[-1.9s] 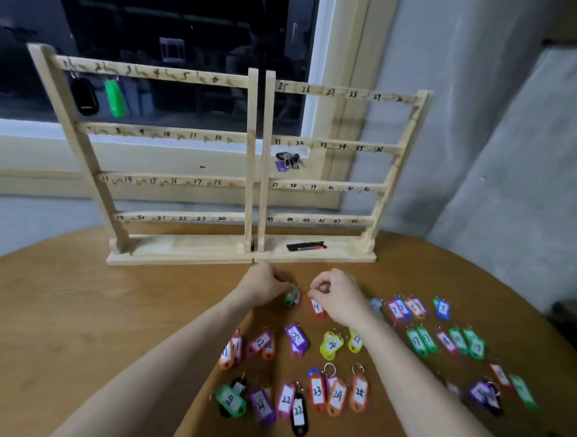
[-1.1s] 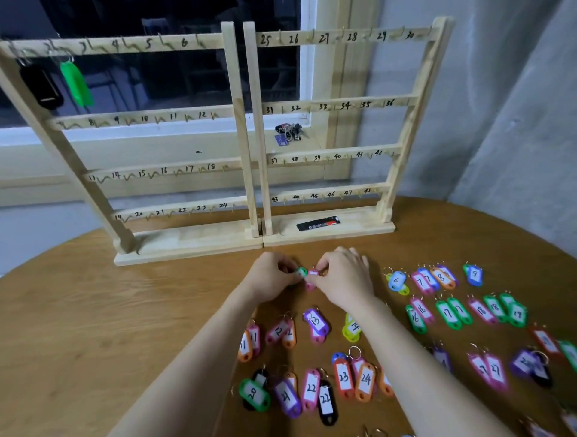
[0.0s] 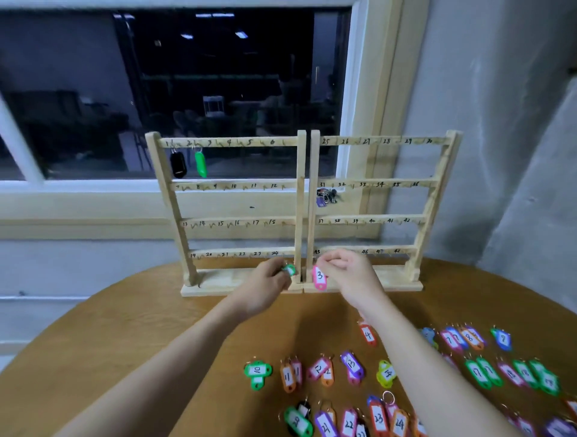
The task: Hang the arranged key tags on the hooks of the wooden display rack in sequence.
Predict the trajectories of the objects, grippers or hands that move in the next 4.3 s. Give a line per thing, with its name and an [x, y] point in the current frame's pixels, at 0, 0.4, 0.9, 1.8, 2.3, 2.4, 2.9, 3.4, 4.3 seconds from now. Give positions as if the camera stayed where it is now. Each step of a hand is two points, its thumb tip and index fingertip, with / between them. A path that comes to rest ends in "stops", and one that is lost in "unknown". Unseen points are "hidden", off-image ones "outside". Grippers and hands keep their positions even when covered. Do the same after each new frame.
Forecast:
green key tag 3: [289, 269] [234, 202] [219, 150] [216, 165] [215, 173] [213, 165] stops
pink key tag 3: [320, 278] [263, 214] [242, 170] [216, 158] stops
red key tag 4: [368, 333] [368, 333] [368, 333] [368, 333] [368, 333] [368, 333] [368, 333] [368, 333] [359, 326]
left hand: [287, 273]/[286, 282] [230, 195]/[237, 211] [210, 131]/[221, 148] [203, 146]/[216, 162] [206, 155]/[218, 160] [207, 160]/[217, 166] [198, 176]/[208, 183] [273, 252]/[275, 273] [341, 321]/[346, 327]
right hand: [319, 261]/[316, 262] [263, 196]/[260, 198] [241, 148]/[234, 154] [216, 135]/[216, 144] [223, 139]/[223, 149] [223, 141]/[225, 154] [225, 170]/[224, 180] [362, 304]/[368, 311] [353, 327]/[365, 335]

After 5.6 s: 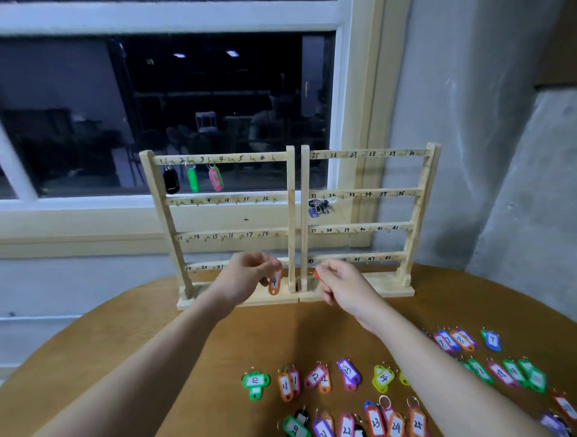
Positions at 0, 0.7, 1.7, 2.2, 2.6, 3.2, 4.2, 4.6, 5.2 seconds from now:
orange key tag 4: [274, 282] [230, 166] [230, 174] [230, 174] [230, 174] hidden hidden hidden hidden
red key tag 4: [316, 275] [271, 184] [233, 163] [235, 174] [231, 177] stops
purple key tag 5: [381, 332] [381, 332] [381, 332] [381, 332] [381, 332] [381, 332] [351, 319] [300, 299] [261, 258]
pink key tag 5: hidden hidden hidden hidden hidden [390, 332] [379, 329] [360, 317] [296, 250]
left hand: [276, 261]/[279, 271] [219, 147]/[227, 157] [208, 168]/[215, 182] [210, 194]/[214, 203] [244, 228]/[247, 238] [358, 316]/[352, 326] [342, 311]/[341, 314] [294, 292]/[295, 297] [259, 244]/[259, 256]
right hand: [319, 267]/[315, 281] [256, 175]/[252, 188] [236, 150]/[230, 167] [241, 174]/[237, 190] [282, 229]/[279, 245] [403, 309]/[404, 324] [372, 333]/[384, 333] [354, 318]/[359, 330] [299, 248]/[292, 258]

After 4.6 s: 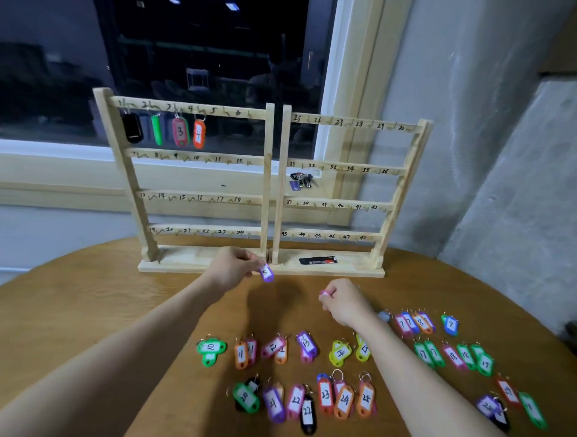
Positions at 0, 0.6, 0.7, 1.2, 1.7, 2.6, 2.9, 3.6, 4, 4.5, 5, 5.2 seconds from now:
purple key tag 5: [266, 272] [224, 224] [218, 211] [215, 129] [226, 112] [221, 131] stops
pink key tag 5: [325, 295] [263, 219] [260, 207] [254, 155] [269, 118] [253, 113] [244, 114] [226, 135] stops
left hand: [261, 264]/[261, 270] [223, 209]/[222, 221] [216, 196]/[215, 208] [206, 112]/[208, 127] [211, 103]/[218, 122] [212, 108]/[219, 127] [210, 111]/[216, 127] [225, 143]/[229, 154] [281, 209]/[278, 224] [351, 291]/[352, 298] [375, 307]/[371, 305] [371, 309]/[372, 309]
right hand: [320, 295]/[323, 307] [268, 218]/[258, 228] [263, 205]/[253, 214] [240, 148]/[231, 160] [258, 107]/[245, 115] [240, 104]/[230, 115] [235, 105]/[227, 120] [254, 147]/[245, 162] [347, 227]/[336, 239] [422, 306]/[421, 322] [383, 310]/[401, 330] [373, 310]/[390, 321]

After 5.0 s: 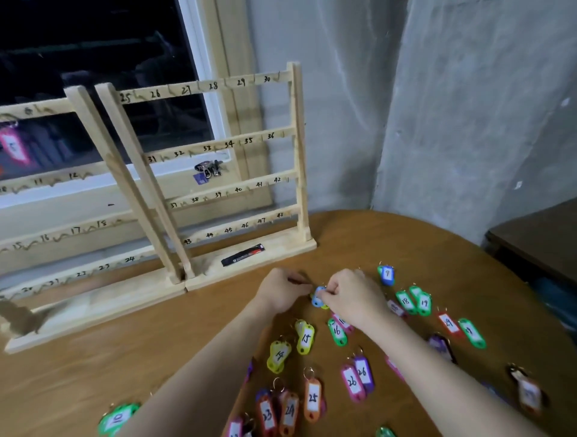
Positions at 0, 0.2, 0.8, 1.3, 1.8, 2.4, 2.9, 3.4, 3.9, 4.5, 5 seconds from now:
yellow key tag 6: [323, 305] [321, 303] [316, 297] [285, 294] [149, 243] [33, 125] [57, 129] [59, 128] [68, 138] stops
light blue key tag 6: [319, 296] [317, 295] [341, 289] [336, 292] [224, 255] [80, 127] [70, 115] [71, 110] [58, 110] [62, 117] [57, 142]
left hand: [311, 286]/[307, 286] [308, 290]/[309, 289] [305, 286]/[305, 290] [276, 281]/[280, 287] [136, 221]/[138, 230] outside/[10, 105] [15, 89]/[29, 109] [11, 92]/[25, 106] [30, 113]/[38, 126] [21, 128]/[41, 124] [65, 194]/[69, 196]
right hand: [317, 288]/[338, 303] [308, 291]/[328, 297] [341, 290]/[343, 299] [333, 281]/[327, 299] [218, 250]/[212, 268] [68, 110]/[61, 130] [71, 109]/[65, 130] [71, 105]/[61, 126] [58, 105]/[55, 126] [59, 113]/[60, 137] [97, 193]/[91, 212]

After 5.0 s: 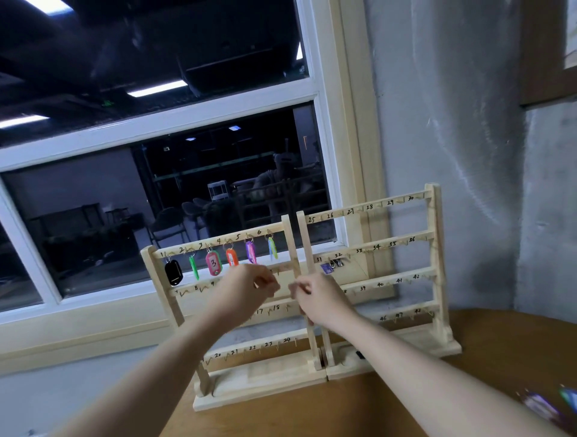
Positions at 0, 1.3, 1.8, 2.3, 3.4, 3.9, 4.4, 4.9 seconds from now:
pink key tag 7: hidden [518, 418] [491, 405] [464, 414] [464, 410] [319, 376] [194, 325] [186, 306]
blue key tag 7: hidden [521, 406] [505, 412] [489, 419] [487, 394] [368, 374] [219, 323] [191, 313]
left hand: [275, 286]/[279, 288] [501, 407]/[490, 401] [473, 392]/[473, 397] [437, 411]/[431, 395] [448, 409]/[450, 411] [310, 367]/[314, 377] [182, 310]/[187, 316] [169, 286]/[174, 302]
right hand: [292, 286]/[289, 301] [520, 412]/[530, 411] [498, 399]/[514, 410] [474, 407]/[487, 417] [482, 367]/[475, 375] [359, 354]/[353, 360] [218, 306]/[215, 314] [196, 294]/[191, 301]

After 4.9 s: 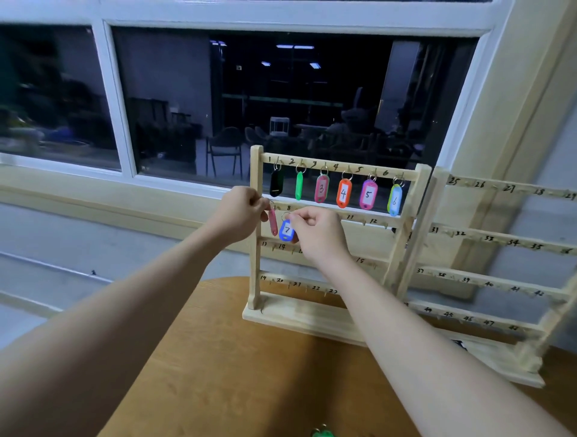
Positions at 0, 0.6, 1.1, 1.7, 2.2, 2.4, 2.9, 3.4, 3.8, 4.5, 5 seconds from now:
blue key tag 7: [286, 230] [282, 225] [271, 219] [264, 216] [276, 226] stops
orange key tag 8: outside outside outside outside outside outside outside outside outside outside [445, 400]
left hand: [266, 195]/[265, 212] [270, 201]/[268, 218] [258, 212]/[258, 223] [251, 226]/[255, 235] [264, 252]/[269, 264] [320, 310]/[321, 326] outside outside outside outside [444, 373]/[448, 391]
right hand: [294, 213]/[286, 219] [291, 209]/[283, 214] [288, 203]/[280, 216] [291, 215]/[279, 226] [310, 251]/[303, 264] [387, 322]/[380, 333] outside outside outside outside outside

